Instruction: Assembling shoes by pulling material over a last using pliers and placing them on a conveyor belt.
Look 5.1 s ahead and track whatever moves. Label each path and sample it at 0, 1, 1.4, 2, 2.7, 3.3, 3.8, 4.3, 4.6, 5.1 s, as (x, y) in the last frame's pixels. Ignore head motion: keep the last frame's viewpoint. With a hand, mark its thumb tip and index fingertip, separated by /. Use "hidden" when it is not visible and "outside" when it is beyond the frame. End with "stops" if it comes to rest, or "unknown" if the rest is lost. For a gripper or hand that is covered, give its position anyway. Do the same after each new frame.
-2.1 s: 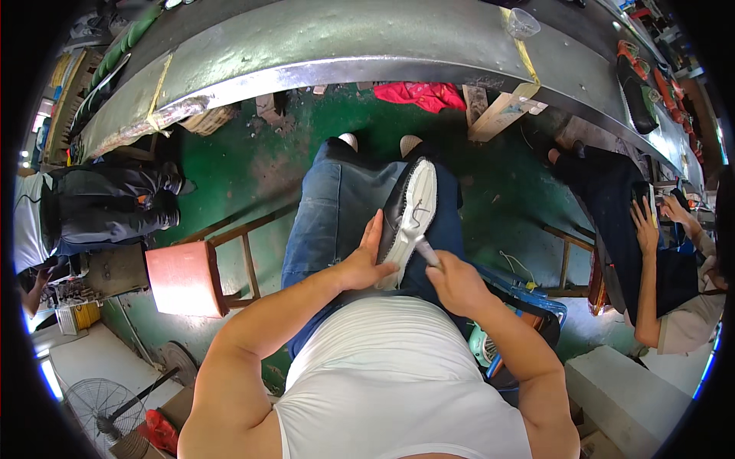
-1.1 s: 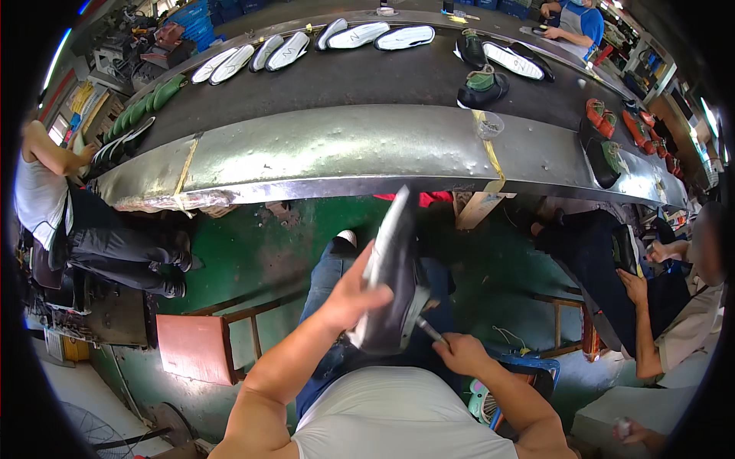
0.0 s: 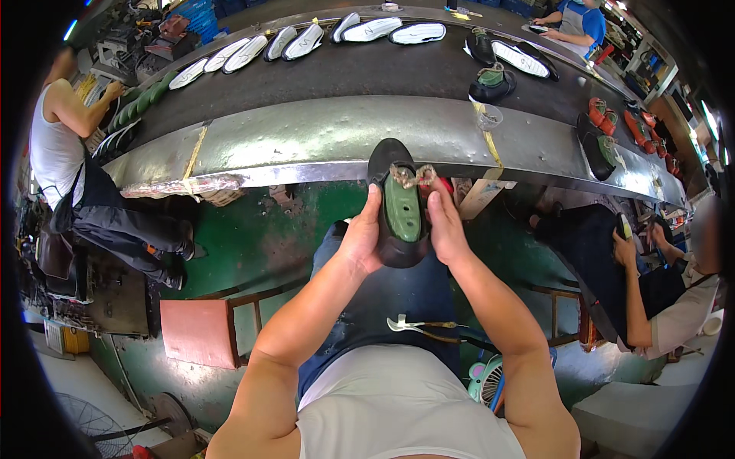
black shoe on green last: (399, 203) (457, 70) (470, 73) stops
metal lasting pliers: (420, 328) (420, 328) (420, 328) (420, 328) (420, 328) (388, 330) (443, 295) (408, 290) (408, 281) (425, 269)
black shoe with white insole: (372, 30) (372, 30) (372, 30) (384, 33) (313, 107) (302, 138) (372, 282) (370, 296) (373, 292) (384, 287)
black shoe with white insole: (346, 26) (346, 26) (346, 26) (358, 25) (282, 98) (264, 135) stops
left hand: (373, 185)/(409, 189) (451, 56)/(439, 65) (413, 51)/(398, 49) (372, 39)/(348, 43) (281, 130)/(261, 133) (333, 113)/(317, 96) (375, 264)/(365, 224) (368, 267)/(366, 239) (369, 262)/(373, 237) (386, 248)/(387, 234)
right hand: (429, 196)/(426, 174) (515, 156)/(526, 143) (521, 162)/(531, 149) (525, 166)/(532, 160) (509, 163)/(515, 154) (409, 343)/(416, 321) (436, 327)/(429, 317) (407, 310)/(397, 313) (406, 302)/(407, 296) (424, 289)/(428, 293)

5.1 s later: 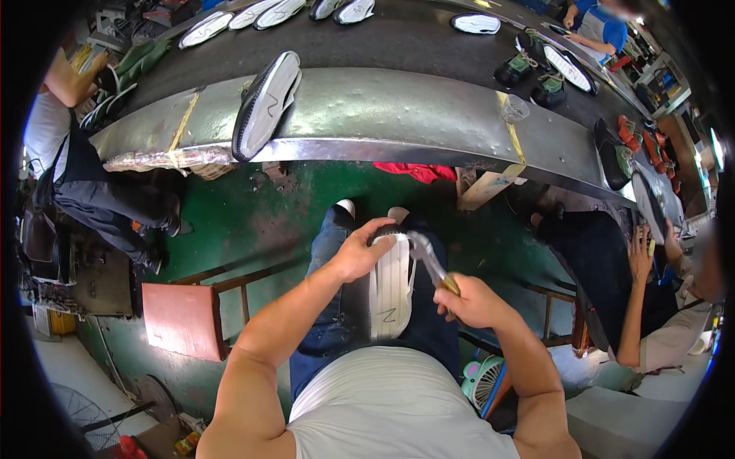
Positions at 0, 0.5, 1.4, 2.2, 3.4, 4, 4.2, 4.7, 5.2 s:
metal lasting pliers: (434, 264) (414, 251) (456, 276) (410, 305) (448, 254) (419, 285) (454, 288) (454, 292) (427, 288)
black shoe with white insole: (390, 283) (389, 280) (412, 283) (405, 278) (404, 275) (407, 279) (410, 264) (405, 284) (415, 283)
left hand: (394, 240)/(396, 223) (386, 257)/(398, 232) (392, 318)/(383, 272) (376, 274)/(376, 270) (403, 289)/(411, 260) (392, 310)/(380, 266) (375, 299)/(387, 248) (413, 271)/(401, 244) (397, 290)/(393, 285)
right hand: (437, 290)/(438, 293) (402, 279)/(421, 269) (448, 303)/(456, 293) (427, 324)/(428, 308) (452, 281)/(453, 279) (431, 301)/(436, 303) (447, 307)/(444, 308) (448, 318)/(446, 307) (440, 310)/(445, 300)

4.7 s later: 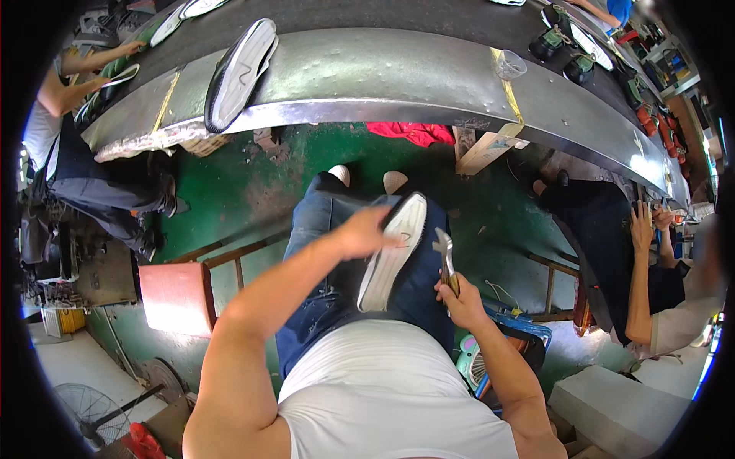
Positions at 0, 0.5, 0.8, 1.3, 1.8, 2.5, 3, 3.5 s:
metal lasting pliers: (447, 262) (415, 257) (399, 256) (406, 239) (429, 231) (404, 287) (390, 298) (410, 278)
left hand: (402, 239)/(390, 209) (385, 258)/(381, 253) (372, 232)/(380, 225) (382, 240)/(374, 216) (388, 243)/(397, 220) (395, 243)/(389, 225) (387, 246)/(379, 223) (387, 281)/(370, 243)
right hand: (441, 290)/(440, 278) (430, 281)/(437, 270) (406, 277)/(413, 271) (407, 264)/(410, 267) (429, 241)/(424, 256) (421, 303)/(425, 294) (410, 315)/(416, 303) (419, 311)/(421, 305)

